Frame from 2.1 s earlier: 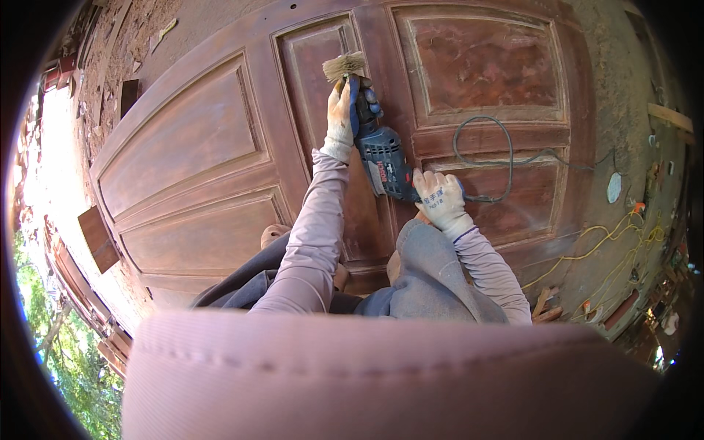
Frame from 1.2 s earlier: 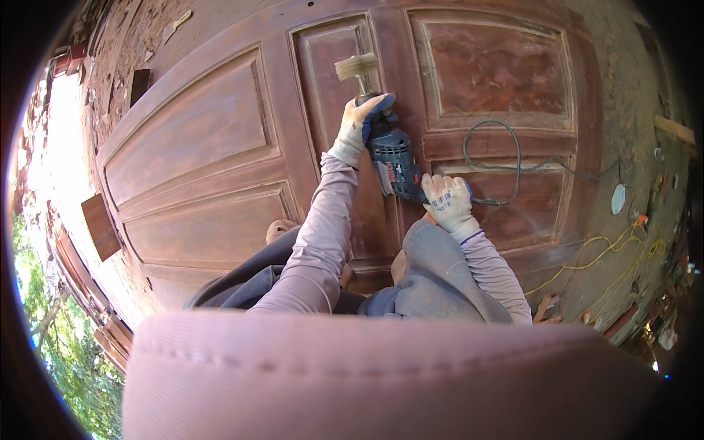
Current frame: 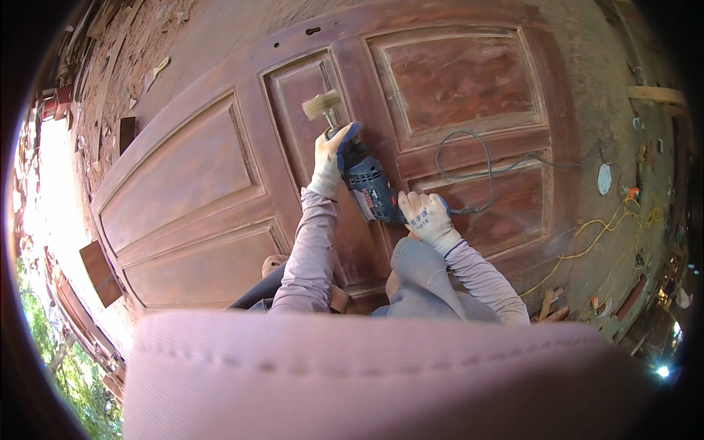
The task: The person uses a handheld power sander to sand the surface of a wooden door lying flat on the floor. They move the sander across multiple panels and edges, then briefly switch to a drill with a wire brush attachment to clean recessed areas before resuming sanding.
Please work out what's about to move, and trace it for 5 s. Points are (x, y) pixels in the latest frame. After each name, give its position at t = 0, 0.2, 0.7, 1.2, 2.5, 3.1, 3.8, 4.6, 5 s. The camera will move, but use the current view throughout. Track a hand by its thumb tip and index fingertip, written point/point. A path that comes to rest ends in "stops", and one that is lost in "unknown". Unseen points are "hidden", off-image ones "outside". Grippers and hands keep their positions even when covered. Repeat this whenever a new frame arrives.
blue corded drill with brush wheel: (366, 179) (366, 179) (367, 181) (364, 186) (457, 176) (517, 156) (495, 89) (499, 143) (493, 88)
left hand: (351, 124)/(352, 128) (353, 126)/(354, 129) (350, 124)/(349, 130) (348, 140)/(359, 135) (472, 121)/(477, 122) (532, 118)/(529, 136) (496, 64)/(490, 67) (500, 125)/(499, 124) (496, 69)/(490, 74)
right hand: (410, 219)/(404, 193) (410, 218)/(403, 191) (409, 214)/(403, 192) (402, 224)/(401, 206) (512, 270)/(534, 250) (556, 232)/(549, 232) (521, 143)/(511, 149) (517, 197)/(509, 200) (518, 145)/(508, 150)

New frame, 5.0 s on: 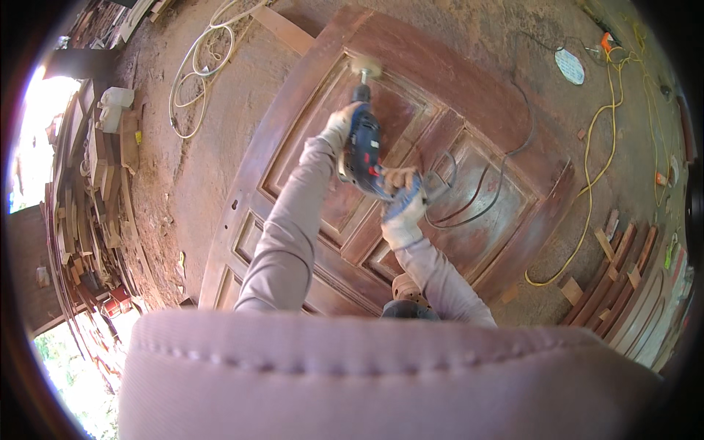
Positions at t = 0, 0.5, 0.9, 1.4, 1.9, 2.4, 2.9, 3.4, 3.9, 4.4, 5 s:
blue corded drill with brush wheel: (364, 137) (398, 165) (381, 153) (414, 171) (419, 183) (392, 165) (401, 159) (372, 132) (358, 133) (345, 119) (337, 115)
left hand: (365, 106)/(369, 112) (397, 125)/(398, 125) (382, 114)/(385, 117) (419, 133)/(419, 135) (420, 153)/(431, 144) (402, 131)/(406, 127) (409, 122)/(409, 129) (373, 97)/(376, 101) (355, 96)/(361, 100) (340, 85)/(345, 87) (337, 78)/(340, 84)
right hand: (411, 175)/(405, 189) (438, 204)/(430, 217) (424, 191)/(417, 205) (452, 219)/(440, 230) (455, 234)/(444, 244) (436, 216)/(428, 225) (438, 210)/(428, 221) (404, 171)/(397, 184) (381, 170)/(380, 170) (375, 150)/(370, 161) (372, 140)/(362, 155)

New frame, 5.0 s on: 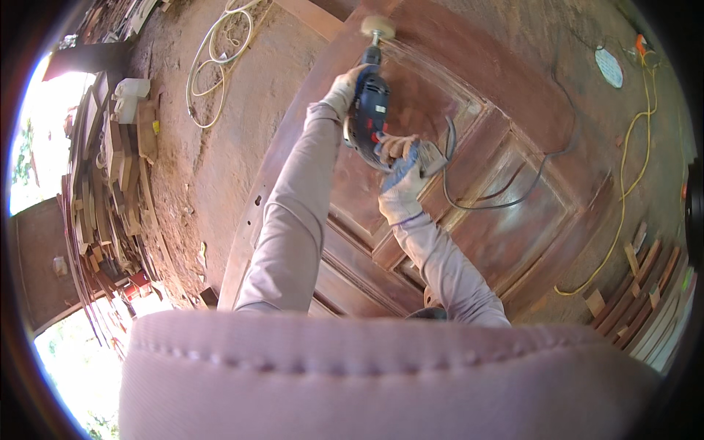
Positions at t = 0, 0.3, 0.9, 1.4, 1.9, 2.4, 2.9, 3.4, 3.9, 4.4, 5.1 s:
blue corded drill with brush wheel: (371, 107) (398, 128) (395, 117) (388, 117) (397, 124) (406, 109) (435, 88) (444, 81) (392, 144) (415, 132) (376, 178)
left hand: (369, 65)/(372, 71) (398, 99)/(402, 87) (398, 87)/(399, 79) (392, 90)/(395, 79) (402, 93)/(405, 84) (380, 71)/(388, 72) (406, 50)/(414, 54) (411, 46)/(418, 50) (360, 116)/(372, 117) (376, 102)/(386, 104) (342, 149)/(351, 148)
right hand: (411, 139)/(401, 155) (439, 169)/(426, 183) (446, 152)/(431, 165) (440, 154)/(425, 168) (454, 159)/(437, 173) (479, 104)/(466, 125) (513, 47)/(505, 68) (515, 41)/(511, 64) (456, 90)/(453, 110) (481, 81)/(478, 110) (431, 136)/(424, 164)

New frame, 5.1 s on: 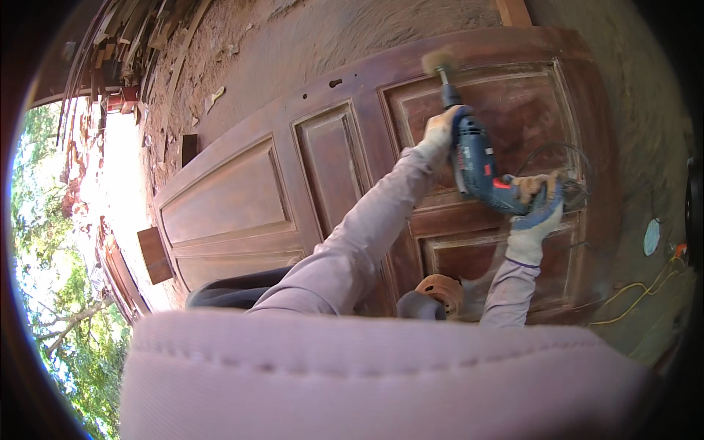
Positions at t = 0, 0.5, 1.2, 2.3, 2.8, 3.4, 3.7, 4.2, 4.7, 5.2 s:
blue corded drill with brush wheel: (473, 156) (475, 164) (522, 163) (383, 264) (362, 216) (365, 268) (352, 258) (346, 260) (340, 176) (343, 227)
left hand: (456, 108)/(459, 113) (462, 120)/(468, 125) (514, 117)/(517, 128) (405, 228)/(407, 224) (386, 183)/(397, 181) (394, 244)/(409, 239) (378, 234)/(393, 230) (377, 234)/(389, 230) (362, 153)/(378, 145) (369, 201)/(385, 199)
right hand: (552, 171)/(533, 185) (559, 184)/(537, 196) (603, 182)/(588, 192) (406, 389)/(426, 372) (361, 265)/(359, 230) (354, 316)/(357, 286) (340, 304)/(344, 273) (328, 304)/(337, 273) (322, 228)/(328, 196) (319, 268)/(331, 236)

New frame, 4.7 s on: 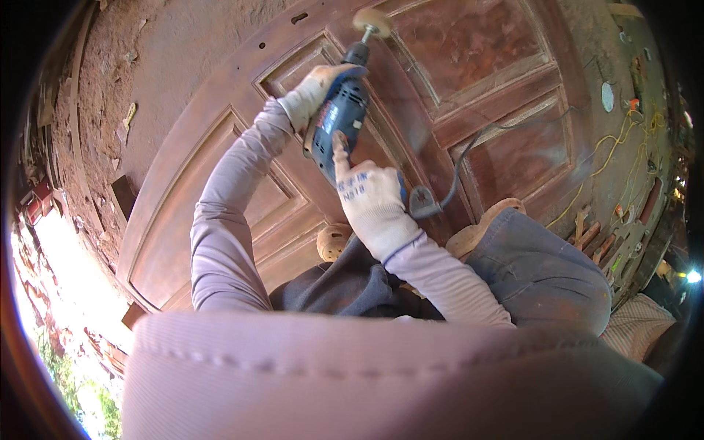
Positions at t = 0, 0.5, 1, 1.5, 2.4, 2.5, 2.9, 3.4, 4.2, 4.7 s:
blue corded drill with brush wheel: (341, 118) (369, 171) (349, 128) (444, 202) (496, 169) (499, 166) (549, 138) (529, 157) (557, 146) (556, 140)
left hand: (349, 87)/(362, 73) (375, 134)/(392, 124) (376, 86)/(379, 86) (447, 158)/(449, 163) (472, 138)/(479, 141) (476, 136)/(483, 139) (533, 102)/(536, 105) (509, 118)/(510, 122) (550, 108)/(547, 111) (549, 104)/(546, 107)
right hand: (353, 181)/(342, 143) (371, 227)/(368, 184) (365, 186)/(358, 143) (475, 253)/(456, 222) (540, 194)/(516, 190) (540, 190)/(522, 181) (582, 171)/(560, 155) (566, 179)/(543, 170) (587, 176)/(569, 160) (588, 174)/(570, 158)

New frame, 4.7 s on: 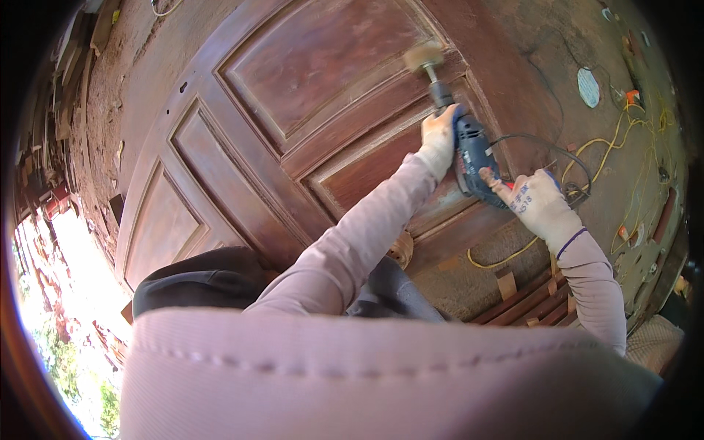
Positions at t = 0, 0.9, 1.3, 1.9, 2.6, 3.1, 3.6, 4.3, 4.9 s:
blue corded drill with brush wheel: (471, 152) (451, 166) (490, 140) (473, 162) (400, 197) (412, 196) (349, 220) (432, 177) (467, 143)
left hand: (461, 104)/(463, 110) (431, 119)/(435, 123) (482, 92)/(483, 98) (458, 110)/(460, 115) (378, 155)/(383, 160) (394, 148)/(399, 151) (331, 188)/(340, 184) (417, 117)/(425, 120) (466, 85)/(468, 92)
right hand: (524, 196)/(491, 174) (499, 205)/(464, 184) (535, 187)/(508, 165) (517, 206)/(481, 179) (452, 239)/(408, 220) (457, 241)/(423, 213) (397, 250)/(367, 236) (514, 217)/(502, 205) (541, 174)/(529, 189)

